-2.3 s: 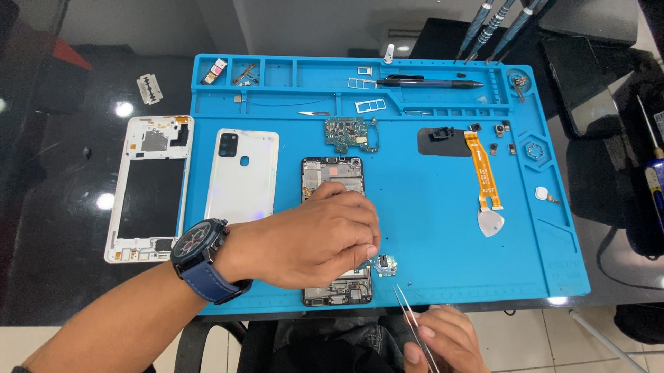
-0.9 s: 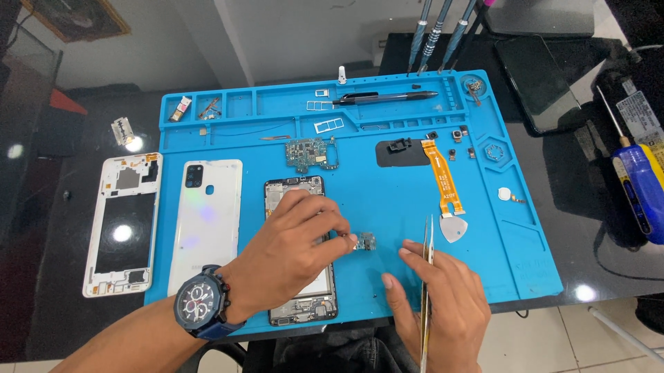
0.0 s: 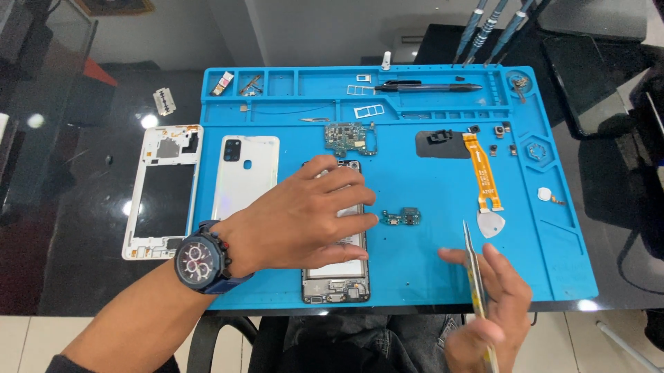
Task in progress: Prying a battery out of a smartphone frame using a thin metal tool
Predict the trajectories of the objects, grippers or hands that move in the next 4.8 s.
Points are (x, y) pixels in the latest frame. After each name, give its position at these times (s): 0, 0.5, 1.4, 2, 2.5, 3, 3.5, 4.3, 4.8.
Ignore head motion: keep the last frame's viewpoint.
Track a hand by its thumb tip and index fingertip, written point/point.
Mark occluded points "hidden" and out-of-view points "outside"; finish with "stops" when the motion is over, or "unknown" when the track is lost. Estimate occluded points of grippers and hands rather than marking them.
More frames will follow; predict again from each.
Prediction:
metal tweezers with yellow marking: (478, 303) (374, 344) (384, 340) (412, 326) (414, 328) (416, 332) (416, 333) (344, 306) (365, 318)
Samsung phone battery: (337, 264) (337, 264) (337, 264) (337, 264) (337, 264) (338, 244) stops
left hand: (363, 257)/(369, 222) (365, 255)/(351, 226) (326, 171)/(313, 158) (311, 185)/(315, 187) (273, 261)/(358, 227) (301, 284)/(367, 233) (300, 279)/(375, 209) (302, 278)/(369, 205) (307, 282)/(368, 206)
right hand: (487, 326)/(493, 250) (366, 344)/(369, 319) (376, 346)/(384, 317) (399, 340)/(398, 320) (439, 347)/(445, 351) (426, 343)/(455, 288) (436, 346)/(436, 323) (331, 306)/(330, 301) (366, 342)/(356, 311)

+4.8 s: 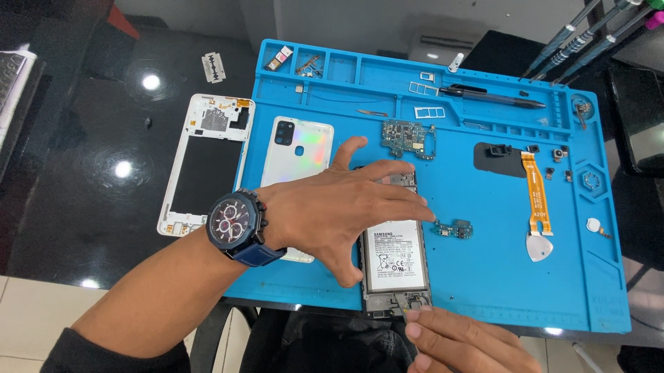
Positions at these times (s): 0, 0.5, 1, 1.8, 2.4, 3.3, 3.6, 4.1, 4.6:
metal tweezers with yellow marking: (414, 334) (413, 341) (412, 338) (477, 328) (474, 342) (437, 352) (437, 352) outside (440, 356)
Samsung phone battery: (393, 251) (394, 251) (399, 265) (402, 270) (399, 271) (398, 263) (397, 257) stops
left hand: (352, 287)/(430, 218) (353, 281)/(428, 221) (372, 332)/(426, 243) (380, 332)/(423, 238) (379, 332)/(425, 239) (381, 331)/(420, 241) (390, 307)/(430, 247) (391, 295)/(426, 245) (391, 298)/(424, 244)
right hand: (413, 358)/(406, 325) outside/(416, 338) outside/(417, 335) (491, 359)/(472, 317) (462, 349)/(449, 320) (432, 363)/(437, 337) (430, 364)/(440, 349) (450, 358)/(442, 338) (426, 356)/(430, 329)

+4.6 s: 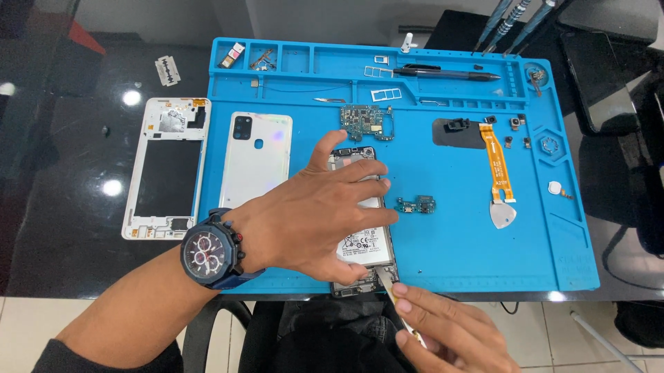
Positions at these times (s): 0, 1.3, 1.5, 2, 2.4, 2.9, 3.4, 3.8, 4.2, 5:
metal tweezers with yellow marking: (409, 327) (397, 298) (392, 294) (398, 334) (446, 318) (442, 309) (441, 306) (448, 303) (444, 297) (449, 292)
Samsung phone battery: (363, 238) (362, 245) (363, 244) (363, 241) (362, 233) (366, 182) (358, 159) (294, 74) (188, 50) (79, 180)
left hand: (360, 278)/(388, 222) (364, 275)/(385, 227) (366, 275)/(385, 225) (366, 274)/(389, 221) (370, 263)/(392, 211) (380, 188)/(373, 182) (367, 151)/(361, 140) (291, 59)/(283, 51) (170, 75)/(153, 61) (63, 230)/(61, 216)
right hand: (397, 329)/(397, 302) (395, 333)/(391, 321) (396, 335)/(383, 312) (376, 311)/(375, 298) (397, 283)/(405, 274) (398, 284)/(407, 275) (405, 287)/(410, 274) (419, 285)/(416, 275) (419, 282)/(418, 269) (421, 278)/(422, 263)

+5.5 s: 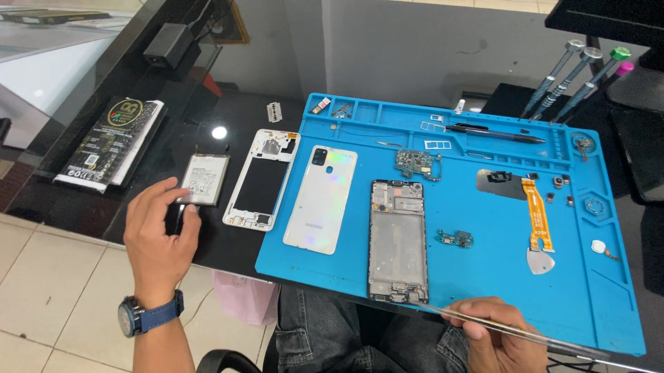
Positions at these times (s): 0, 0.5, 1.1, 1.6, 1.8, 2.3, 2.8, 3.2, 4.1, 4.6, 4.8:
metal tweezers with yellow marking: (498, 326) (517, 298) (510, 331) (511, 346) (553, 351) (553, 357) (537, 370) (541, 363) (594, 350) (583, 340) (571, 351)
black smartphone frame: (398, 241) (398, 241) (398, 241) (400, 247) (385, 268) (383, 270) (416, 289) (418, 289) (415, 290) (416, 289) (414, 294)
left hand: (188, 206)/(185, 193) (214, 225)/(188, 209) (450, 326)/(407, 253) (410, 298)/(400, 250) (375, 319)/(384, 268) (393, 311)/(384, 265) (418, 328)/(423, 289) (421, 325)/(423, 283) (417, 320)/(417, 287) (429, 326)/(412, 287) (419, 333)/(425, 288)
right hand: (471, 313)/(468, 304) (506, 312)/(544, 265) (546, 359)/(505, 348) (484, 317)/(500, 299) (505, 325)/(494, 307) (514, 324)/(512, 311) (514, 338)/(508, 335) (512, 329)/(507, 328) (523, 310)/(530, 312) (524, 304)/(529, 304) (546, 338)/(562, 328)

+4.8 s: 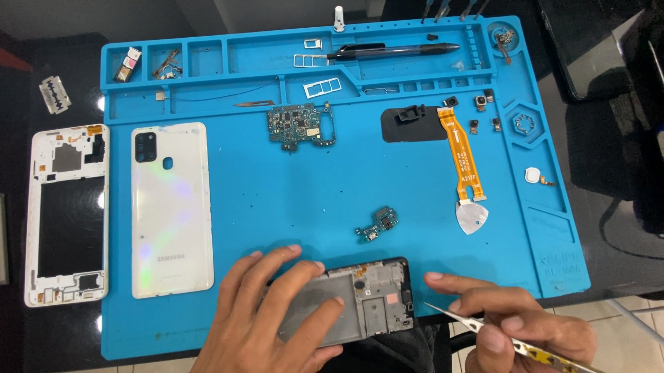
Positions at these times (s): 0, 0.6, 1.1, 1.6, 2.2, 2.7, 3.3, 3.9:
metal tweezers with yellow marking: (517, 347) (524, 355) (523, 363) (533, 372) (562, 298) (574, 352) (564, 310) (579, 365)
black smartphone frame: (332, 306) (325, 297) (313, 309) (314, 335) (314, 344) (310, 343) (311, 316) (312, 319)
left hand: (348, 351)/(339, 304) (352, 326)/(341, 303) (352, 327)/(341, 321) (337, 341)/(339, 343) (333, 347)/(341, 349) (333, 340)/(340, 351) (402, 332)/(401, 335) (398, 324)/(400, 333)
right hand: (487, 329)/(504, 323) (480, 322)/(496, 330) (479, 328)/(498, 334) (467, 330)/(488, 334) (456, 301)/(472, 291) (466, 318)/(484, 316) (463, 301)/(477, 295) (470, 317)/(482, 314)

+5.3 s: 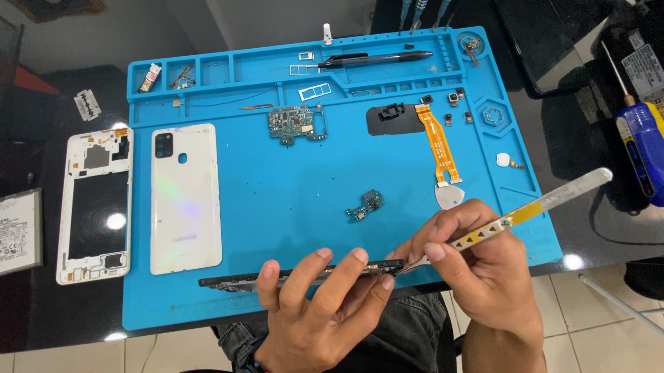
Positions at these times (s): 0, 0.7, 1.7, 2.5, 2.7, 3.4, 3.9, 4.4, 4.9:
metal tweezers with yellow marking: (503, 224) (516, 266) (431, 325) (419, 356) (448, 335) (411, 322) (436, 316) (462, 281) (465, 309)
black smartphone frame: (301, 277) (302, 280) (284, 283) (270, 310) (260, 291) (270, 284) stops
left hand: (386, 288)/(394, 282) (374, 274)/(375, 298) (367, 288)/(347, 252) (351, 320)/(338, 269) (348, 280)/(335, 254) (356, 276)/(354, 249) (355, 277)/(355, 252) (354, 277)/(356, 255) (347, 277)/(356, 254)
right hand: (431, 247)/(436, 241) (443, 267)/(452, 261) (432, 348)/(448, 346) outside/(430, 356) (426, 325)/(423, 309) (391, 309)/(379, 296) (391, 289)/(382, 286) (392, 267)/(387, 269) (398, 280)/(390, 278)

